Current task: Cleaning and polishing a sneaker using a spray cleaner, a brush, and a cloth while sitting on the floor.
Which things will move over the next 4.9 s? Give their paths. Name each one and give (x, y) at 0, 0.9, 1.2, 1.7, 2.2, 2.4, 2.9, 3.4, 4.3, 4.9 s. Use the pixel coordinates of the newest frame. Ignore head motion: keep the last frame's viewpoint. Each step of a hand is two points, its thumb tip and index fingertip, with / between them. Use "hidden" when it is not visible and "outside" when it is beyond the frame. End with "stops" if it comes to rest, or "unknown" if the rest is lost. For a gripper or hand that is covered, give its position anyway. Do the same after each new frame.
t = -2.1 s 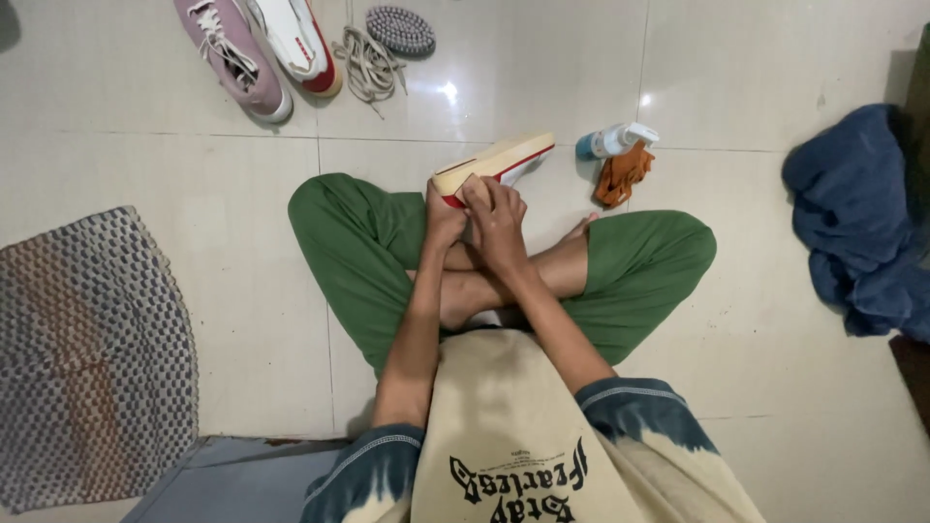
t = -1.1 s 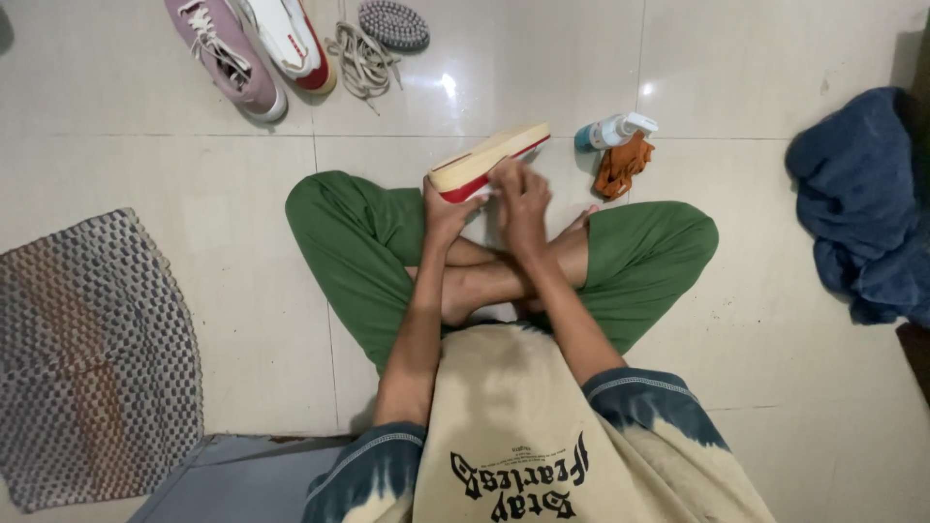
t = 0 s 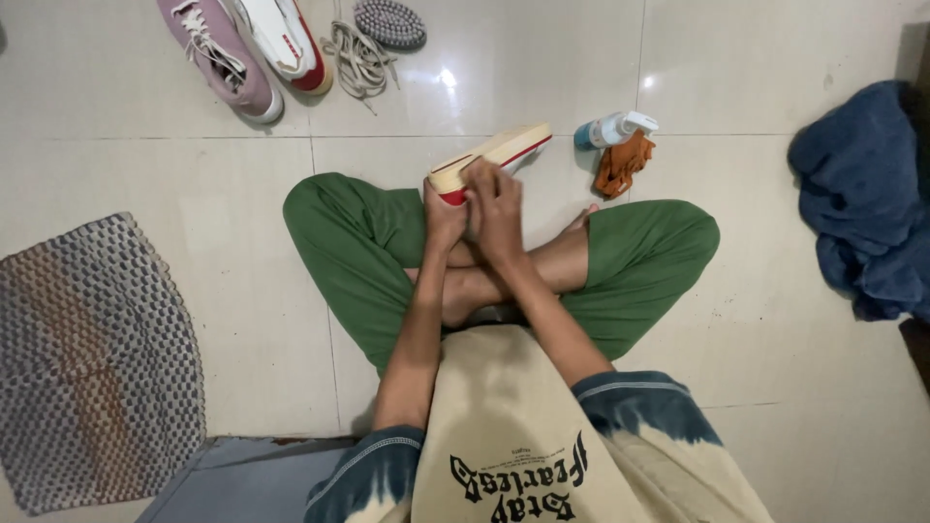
wooden shoe brush: (481, 179) (518, 147) (487, 160) (512, 149) (516, 152) (510, 154) (557, 146) (545, 132) (482, 150) (453, 159)
right hand: (464, 189)/(469, 168) (500, 154)/(509, 134) (469, 169)/(481, 149) (494, 152)/(508, 137) (498, 160)/(509, 141) (490, 156)/(504, 140) (541, 140)/(561, 127) (527, 128)/(546, 118) (463, 155)/(477, 142) (436, 169)/(450, 155)

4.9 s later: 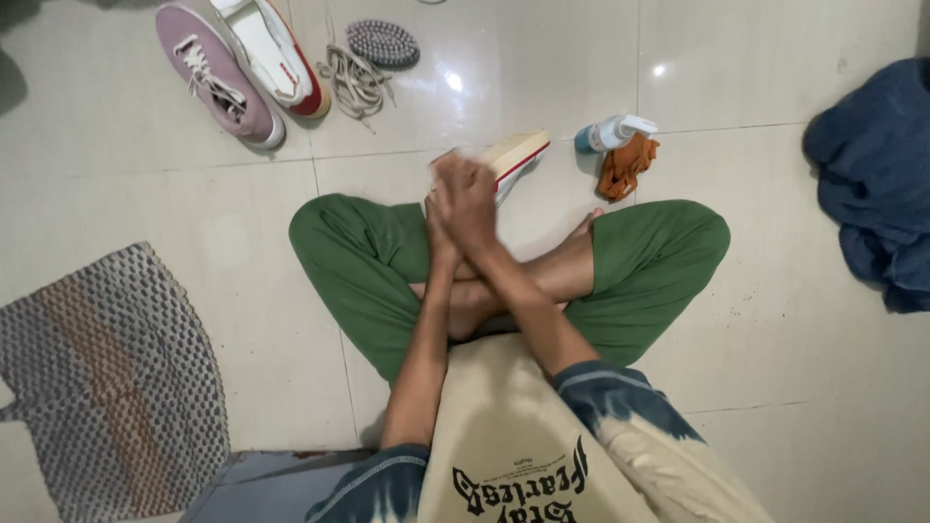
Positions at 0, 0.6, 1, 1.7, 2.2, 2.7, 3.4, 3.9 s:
white and red sneaker with gum sole: (491, 170) (495, 172) (491, 174) (496, 167) (483, 208) (463, 182) (475, 194) (483, 209)
wooden shoe brush: (453, 171) (462, 170) (494, 148) (463, 166) (533, 183) (498, 188) stops
left hand: (477, 213)/(449, 190) (479, 213)/(448, 196) (485, 213)/(449, 191) (483, 207)/(451, 192) (491, 221)/(470, 200) (445, 174)/(410, 172) (461, 191)/(453, 191) (461, 184)/(462, 178)
right hand: (436, 182)/(450, 167) (441, 181)/(454, 162) (473, 156)/(489, 142) (444, 182)/(456, 161) (514, 192)/(535, 160) (488, 201)/(494, 169) (480, 202)/(482, 172) (485, 198)/(489, 169)

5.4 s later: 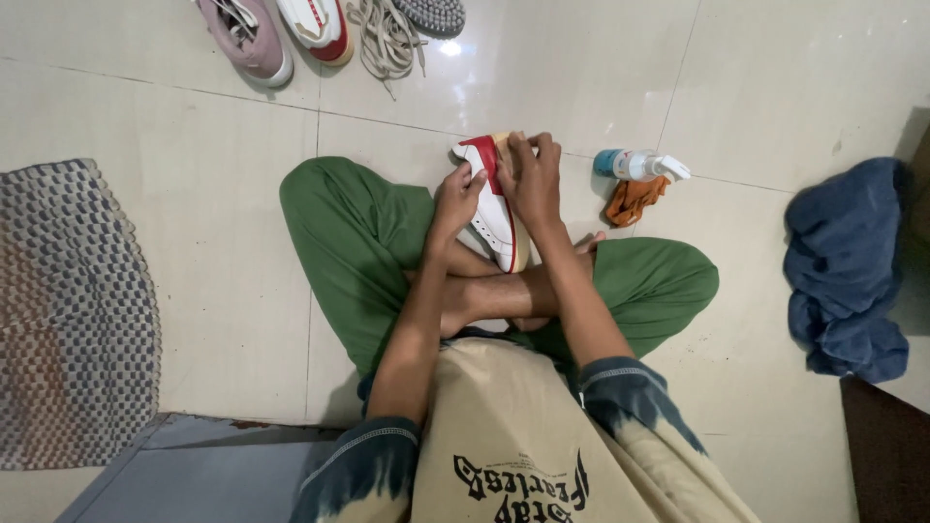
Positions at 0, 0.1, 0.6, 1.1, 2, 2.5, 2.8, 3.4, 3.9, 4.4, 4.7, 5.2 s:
white and red sneaker with gum sole: (494, 202) (494, 202) (501, 186) (519, 207) (532, 208) (520, 208) (526, 211) (513, 222) (489, 231) (487, 234) (481, 233) (494, 241)
wooden shoe brush: (516, 158) (516, 160) (535, 196) (576, 196) (574, 244) (564, 243) (589, 211) (590, 209) (585, 216) (573, 208) (566, 226) (575, 219)
left hand: (484, 174)/(484, 169) (484, 174)/(484, 167) (478, 148)/(496, 158) (500, 169)/(520, 193) (512, 174)/(509, 227) (491, 171)/(509, 216) (508, 179)/(515, 228) (501, 176)/(500, 225) (506, 173)/(488, 228) (499, 167)/(494, 220) (491, 169)/(494, 216) (501, 178)/(501, 226)
right hand: (499, 164)/(510, 138) (497, 167)/(510, 139) (513, 198)/(538, 172) (543, 188)/(582, 166) (539, 234)/(581, 215) (530, 235)/(572, 214) (552, 200)/(597, 176) (549, 211)/(587, 176) (558, 232)/(561, 200) (551, 226)/(549, 192) (542, 246)/(538, 215) (558, 239)/(548, 201)

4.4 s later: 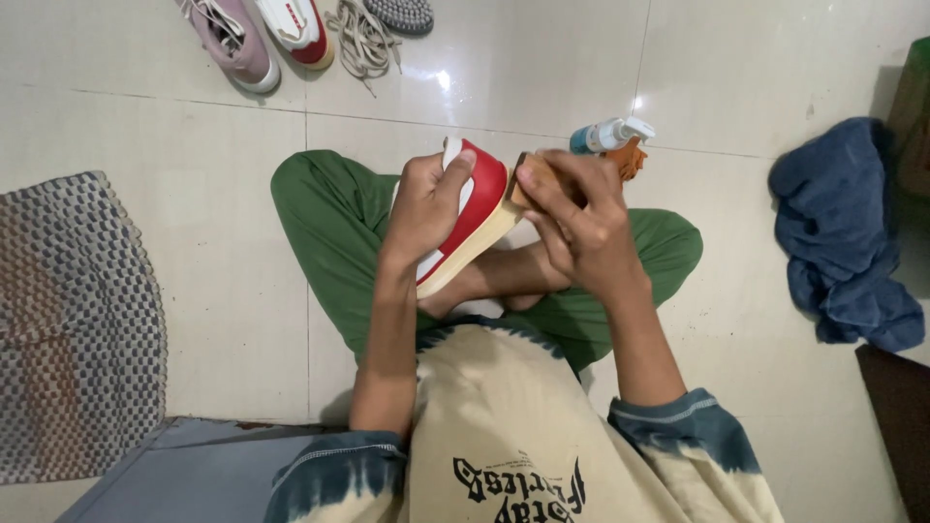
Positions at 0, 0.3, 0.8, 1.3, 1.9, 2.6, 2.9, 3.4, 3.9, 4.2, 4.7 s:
white and red sneaker with gum sole: (461, 218) (457, 219) (469, 225) (479, 219) (479, 206) (470, 196) (471, 193) (473, 195) (458, 187) (447, 176) (445, 174)
wooden shoe brush: (541, 186) (535, 204) (542, 195) (571, 212) (549, 230) (536, 236) (532, 225) (529, 214) (523, 230) (517, 226) (521, 222)
left hand: (467, 152)/(467, 203) (461, 156)/(468, 201) (471, 163)/(474, 209) (435, 124)/(466, 150) (415, 113)/(452, 128) (426, 136)/(447, 138) (429, 132)/(449, 136) (429, 140)/(446, 146) (409, 127)/(431, 133) (393, 125)/(413, 124) (393, 133)/(407, 135)
right hand: (522, 206)/(516, 172) (515, 226)/(507, 195) (528, 216)/(516, 180) (581, 190)/(609, 137) (533, 213)/(556, 168) (505, 240)/(527, 215) (502, 225)/(524, 197) (499, 219)/(517, 190) (496, 235)/(512, 205) (488, 235)/(500, 202) (502, 226)/(518, 200)

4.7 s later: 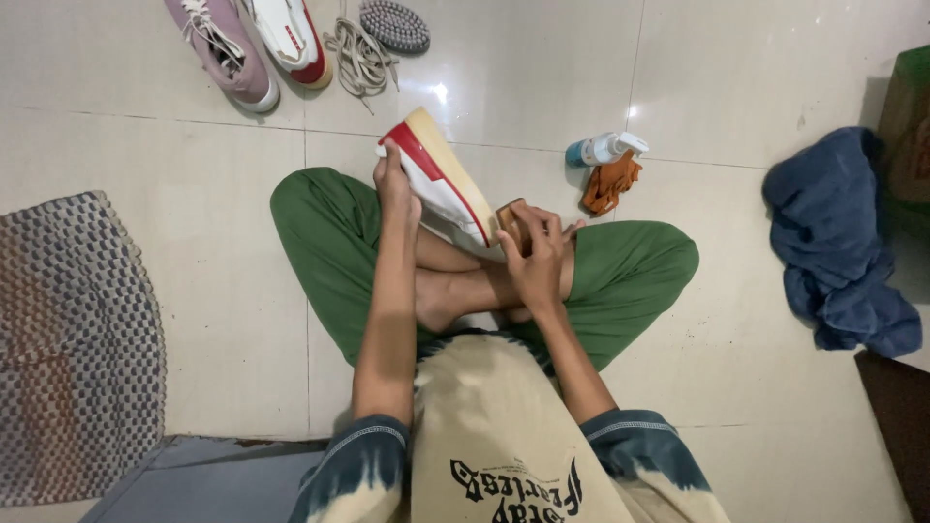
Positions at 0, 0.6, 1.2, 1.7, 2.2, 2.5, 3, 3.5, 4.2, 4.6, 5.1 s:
white and red sneaker with gum sole: (440, 182) (449, 178) (451, 179) (451, 181) (446, 181) (451, 182) (459, 183) (452, 182) stops
wooden shoe brush: (516, 227) (499, 196) (496, 195) (510, 211) (494, 191) (494, 194) (505, 213) (483, 176) (480, 169) (472, 147) (484, 179)
left hand: (388, 144)/(401, 145) (450, 189)/(431, 163) (454, 190)/(434, 165) (453, 190)/(433, 164) (450, 189)/(430, 163) (457, 191)/(434, 158) (461, 193)/(446, 162) (444, 175)/(441, 154) (437, 171)/(441, 162) (448, 171)/(453, 160) (443, 170)/(448, 162)
right hand: (498, 231)/(511, 205) (482, 207)/(488, 182) (481, 207)/(480, 184) (495, 224)/(495, 199) (478, 202)/(480, 179) (477, 203)/(479, 183) (489, 224)/(492, 201) (468, 185)/(470, 164) (463, 178)/(465, 156) (456, 154)/(459, 132) (464, 184)/(467, 164)

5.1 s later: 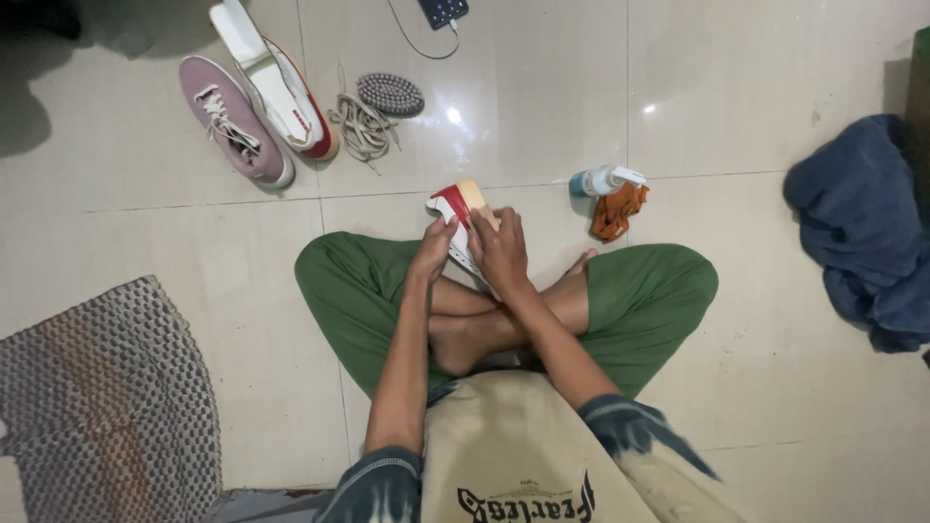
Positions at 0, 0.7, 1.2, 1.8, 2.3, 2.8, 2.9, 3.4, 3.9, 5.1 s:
white and red sneaker with gum sole: (465, 235) (463, 219) (459, 220) (457, 219) (454, 215) (452, 214) (455, 220) (457, 215) (451, 212) (462, 224)
wooden shoe brush: (488, 225) (519, 228) (504, 262) (505, 265) (484, 231) (480, 219) (457, 196) (484, 230) (459, 200) (442, 178)
left hand: (453, 220)/(459, 211) (440, 205)/(442, 197) (433, 210)/(436, 203) (435, 208)/(437, 203) (435, 209)/(437, 203) (439, 212)/(440, 204) (438, 210)/(441, 200) (441, 212)/(444, 205) stops
right hand: (471, 232)/(471, 213) (508, 232)/(517, 206) (491, 266)/(493, 247) (493, 272)/(495, 255) (470, 236)/(470, 218) (465, 226)/(468, 207) (441, 207)/(445, 187) (468, 241)/(468, 219) (444, 210)/(442, 190) (428, 185)/(428, 166)

